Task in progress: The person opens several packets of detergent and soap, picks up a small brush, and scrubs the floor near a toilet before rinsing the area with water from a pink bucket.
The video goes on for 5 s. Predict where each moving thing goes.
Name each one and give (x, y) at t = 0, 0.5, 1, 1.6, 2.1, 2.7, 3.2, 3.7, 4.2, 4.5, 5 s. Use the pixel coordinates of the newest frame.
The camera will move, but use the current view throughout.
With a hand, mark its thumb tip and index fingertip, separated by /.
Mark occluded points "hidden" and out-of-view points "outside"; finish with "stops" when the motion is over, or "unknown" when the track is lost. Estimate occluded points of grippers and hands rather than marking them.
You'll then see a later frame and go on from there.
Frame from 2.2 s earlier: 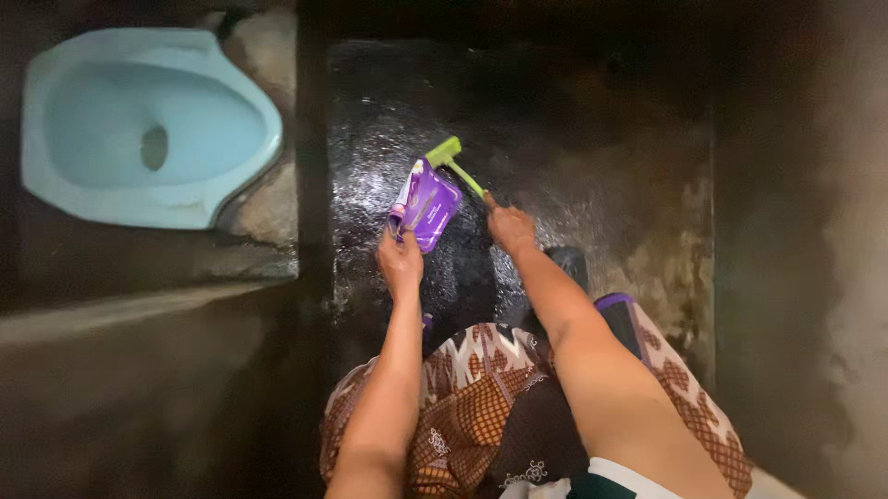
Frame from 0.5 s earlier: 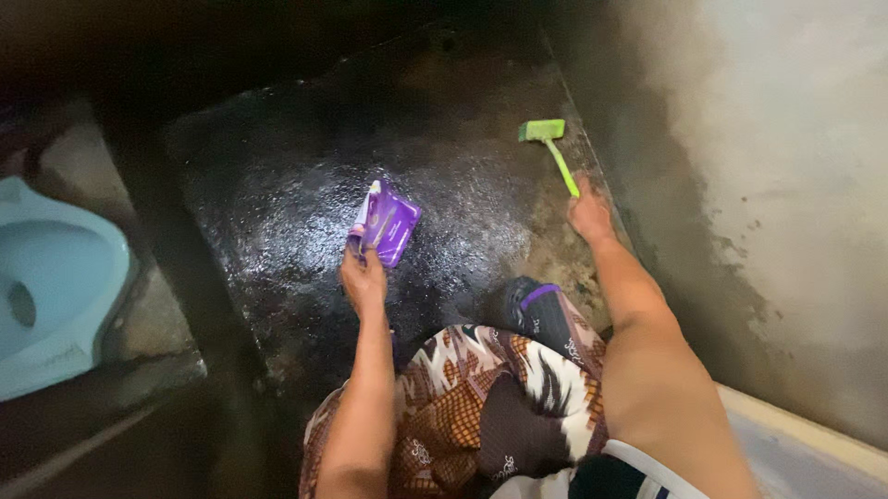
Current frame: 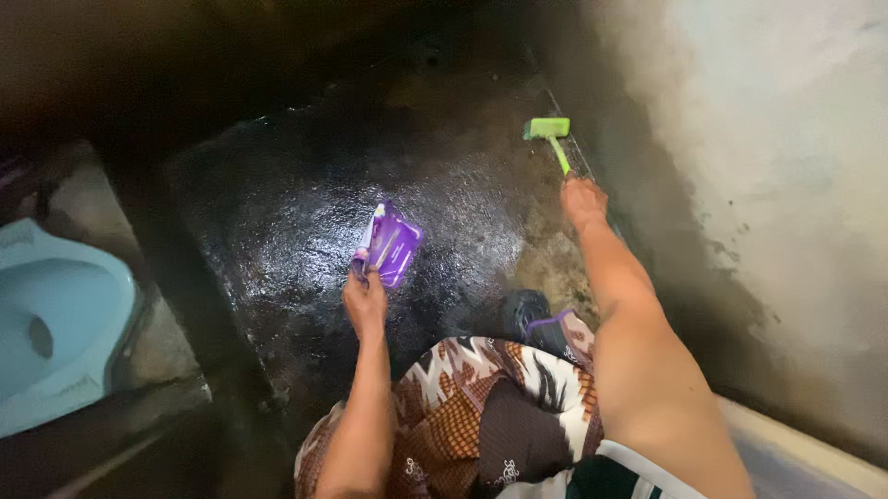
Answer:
purple detergent pouch: (390, 247) (392, 243) (413, 252) (417, 256) (418, 250) (426, 239) (429, 238) (437, 224) (434, 213) (434, 218) (427, 218)
green scrub brush: (554, 141) (538, 112) (566, 102) (507, 146) (539, 172) (512, 192) (478, 233) (510, 183) (480, 186) (440, 217) (429, 199)
left hand: (372, 270)/(367, 263) (374, 266)/(372, 260) (395, 273)/(387, 265) (400, 274)/(396, 271) (403, 267)/(398, 272) (414, 253)/(405, 248) (413, 253)/(407, 241) (420, 236)/(410, 229) (417, 230)/(407, 220) (419, 231)/(408, 223) (410, 236)/(402, 225)
right hand: (568, 188)/(571, 181) (552, 165)/(557, 151) (566, 144)/(571, 138) (510, 183)/(511, 180) (534, 208)/(538, 205) (505, 227)/(508, 224) (488, 278)/(487, 264) (522, 219)/(520, 211) (491, 237)/(490, 221) (473, 259)/(466, 242) (451, 240)/(450, 229)

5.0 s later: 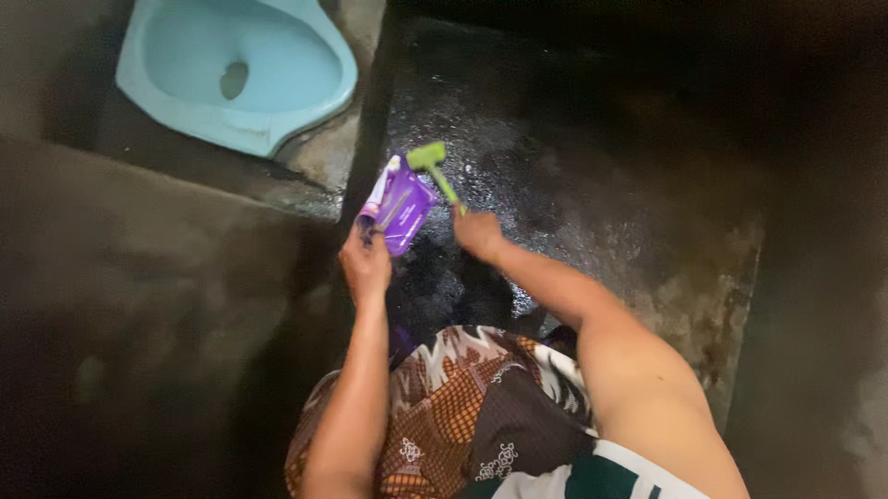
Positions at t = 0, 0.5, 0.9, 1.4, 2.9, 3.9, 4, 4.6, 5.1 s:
purple detergent pouch: (398, 207) (394, 200) (386, 200) (380, 204) (373, 205) (347, 280) (328, 275) (274, 314) (177, 378)
green scrub brush: (436, 171) (407, 157) (418, 224) (424, 148) (413, 164) (194, 207) (181, 178) stops
left hand: (375, 229)/(369, 215) (373, 225)/(364, 206) (365, 225)/(357, 206) (360, 230)/(349, 210) (353, 229)/(345, 211) (330, 293)/(318, 271) (313, 294)/(301, 269) (240, 361)/(235, 329) (118, 456)/(154, 425)
right hand: (460, 219)/(461, 206) (448, 211)/(444, 196) (444, 259)/(439, 235) (454, 196)/(457, 177) (450, 212)/(463, 211) (208, 174)/(236, 185) (199, 179)/(216, 185) outside outside

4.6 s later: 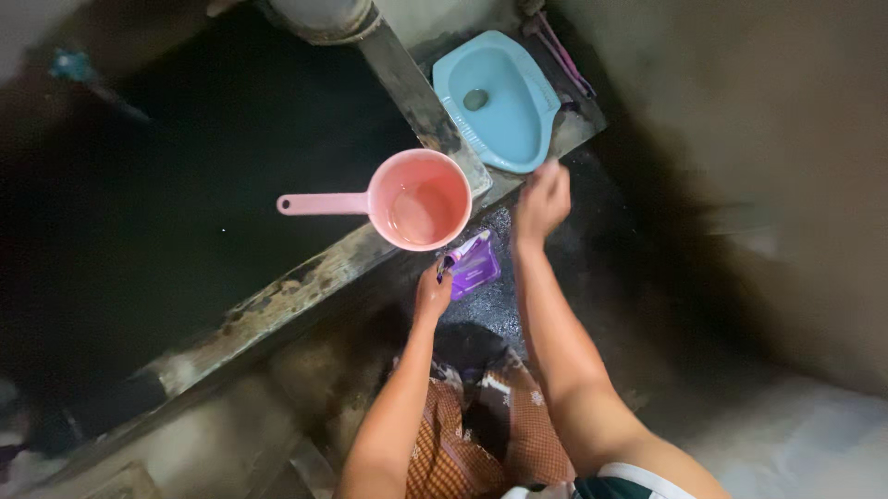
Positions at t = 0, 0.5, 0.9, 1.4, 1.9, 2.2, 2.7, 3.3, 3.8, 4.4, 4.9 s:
purple detergent pouch: (472, 265) (455, 271) (444, 274) (447, 271) (453, 289) (462, 290) (450, 309) (414, 256) (407, 257) (409, 258) (397, 264)
pink water dipper bucket: (418, 200) (427, 198) (367, 125) (328, 154) (413, 155) (479, 179) (505, 219) (526, 287) (570, 228) (681, 220) (353, 111)
left hand: (449, 272)/(448, 256) (427, 282)/(423, 275) (413, 279)/(413, 272) (419, 278)/(417, 274) (441, 285)/(432, 279) (441, 290)/(431, 281) (427, 305)/(425, 288) (390, 254)/(388, 232) (385, 244)/(389, 227) (383, 244)/(389, 229) (389, 244)/(398, 228)
right hand: (551, 171)/(532, 183) (358, 196)/(348, 186) (352, 182)/(365, 176) (334, 203)/(353, 197) (427, 218)/(435, 215) (486, 239)/(493, 231) (508, 258)/(510, 252) (534, 322)/(532, 322) (578, 271)/(574, 266) (660, 264)/(660, 271) (386, 171)/(383, 157)

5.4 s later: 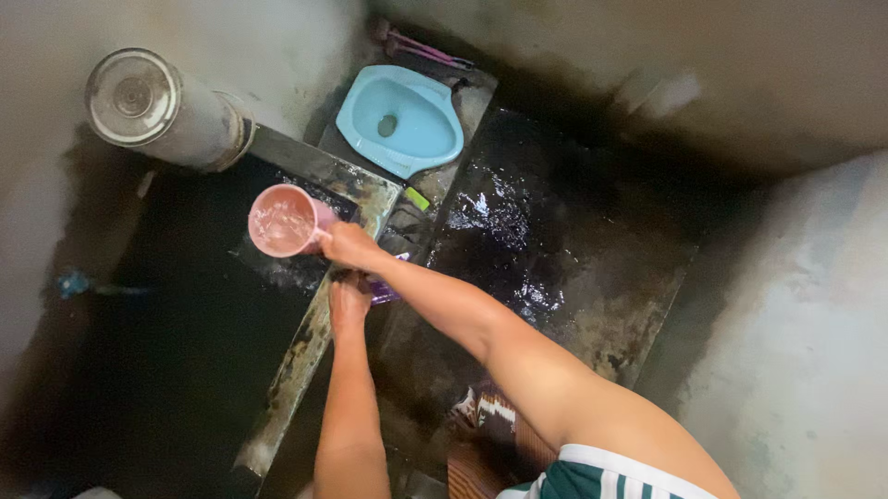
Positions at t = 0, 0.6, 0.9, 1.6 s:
pink water dipper bucket: (289, 222) (456, 177) (504, 210) (618, 221)
right hand: (320, 239)/(329, 247) (476, 208)/(485, 207) (516, 218)/(521, 228) (641, 238)/(621, 250)

